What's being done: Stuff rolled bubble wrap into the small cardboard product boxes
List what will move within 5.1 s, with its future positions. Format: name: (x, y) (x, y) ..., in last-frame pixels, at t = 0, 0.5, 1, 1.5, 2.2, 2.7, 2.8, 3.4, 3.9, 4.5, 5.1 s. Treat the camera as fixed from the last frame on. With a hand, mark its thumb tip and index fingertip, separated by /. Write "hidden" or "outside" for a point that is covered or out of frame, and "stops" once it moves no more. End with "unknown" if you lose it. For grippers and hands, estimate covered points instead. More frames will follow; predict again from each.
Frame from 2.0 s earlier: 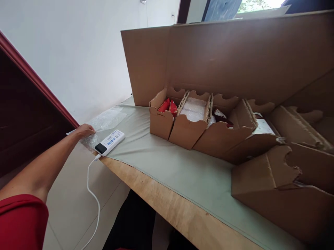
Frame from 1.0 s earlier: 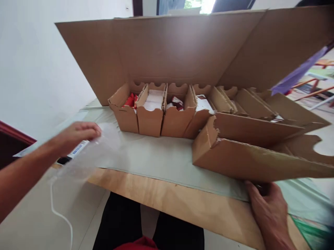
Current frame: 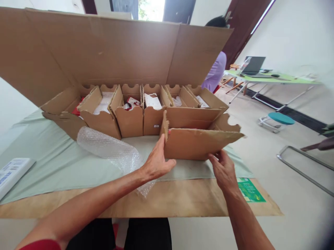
clear bubble wrap sheet: (116, 154) (116, 154) (116, 154) (121, 170) (118, 187) (121, 173) (124, 173) (117, 175) (128, 174) (129, 174) (129, 177)
left hand: (175, 161)/(168, 132) (103, 167)/(109, 162) (95, 179)/(103, 168) (109, 173)/(116, 158) (69, 163)/(70, 164) (82, 161)/(78, 147) (96, 171)/(98, 155) (100, 215)/(109, 185) (80, 183)/(80, 187) (91, 168)/(91, 157) (89, 169)/(79, 176)
right hand: (207, 151)/(208, 146) (158, 188)/(149, 176) (145, 182)/(140, 179) (159, 181)/(149, 178) (176, 149)/(174, 153) (158, 159)/(159, 149) (145, 168)/(143, 156) (160, 198)/(152, 193) (170, 184)/(171, 175) (168, 175)/(172, 182) (167, 172)/(171, 175)

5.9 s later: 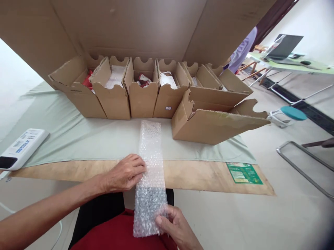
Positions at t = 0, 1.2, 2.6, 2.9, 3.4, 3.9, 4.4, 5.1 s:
clear bubble wrap sheet: (151, 177) (151, 143) (147, 151) (148, 147) (172, 162) (299, 89) (219, 119) (187, 131)
small cardboard box with snack packets: (215, 119) (215, 119) (215, 119) (215, 119) (215, 119) (225, 117) (217, 119) (221, 121)
left hand: (143, 175)/(148, 176) (139, 169)/(143, 163) (139, 147)/(139, 141) (136, 151)/(131, 140) (167, 163)/(169, 135) (206, 119)/(221, 111) (202, 122)/(218, 121) (203, 120)/(216, 106)
right hand: (158, 216)/(156, 226) (158, 167)/(151, 163) (149, 159)/(146, 150) (153, 151)/(148, 144) (173, 161)/(170, 155) (315, 80)/(333, 76) (229, 113)/(227, 115) (246, 109)/(240, 105)

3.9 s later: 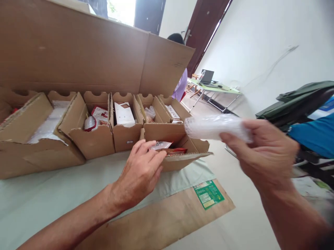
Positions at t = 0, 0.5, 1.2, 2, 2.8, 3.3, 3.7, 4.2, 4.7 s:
clear bubble wrap sheet: (215, 128) (175, 142) (153, 157) (153, 157) (153, 157) (153, 157) (153, 157) (153, 157) hidden
small cardboard box with snack packets: (176, 147) (171, 149) (176, 147) (144, 178) (136, 185) (53, 218) outside outside outside
left hand: (157, 161)/(168, 152) (155, 164)/(168, 162) (154, 164)/(162, 151) unknown
right hand: (220, 130)/(228, 126) (180, 140)/(179, 142) (191, 136)/(186, 131) (161, 207)/(166, 188) (143, 219)/(150, 196) (99, 243)/(103, 214) outside/(6, 235) outside outside

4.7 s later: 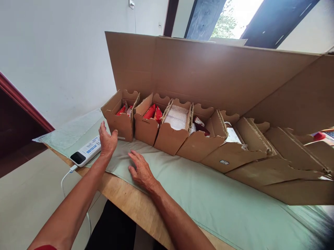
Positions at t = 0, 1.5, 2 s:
small cardboard box with snack packets: (122, 117) (124, 111) (120, 108)
left hand: (116, 130)/(105, 119) (126, 120)/(121, 111) (143, 122)/(143, 121)
right hand: (131, 168)/(126, 153) (131, 167)/(126, 162) (133, 165)/(128, 158)

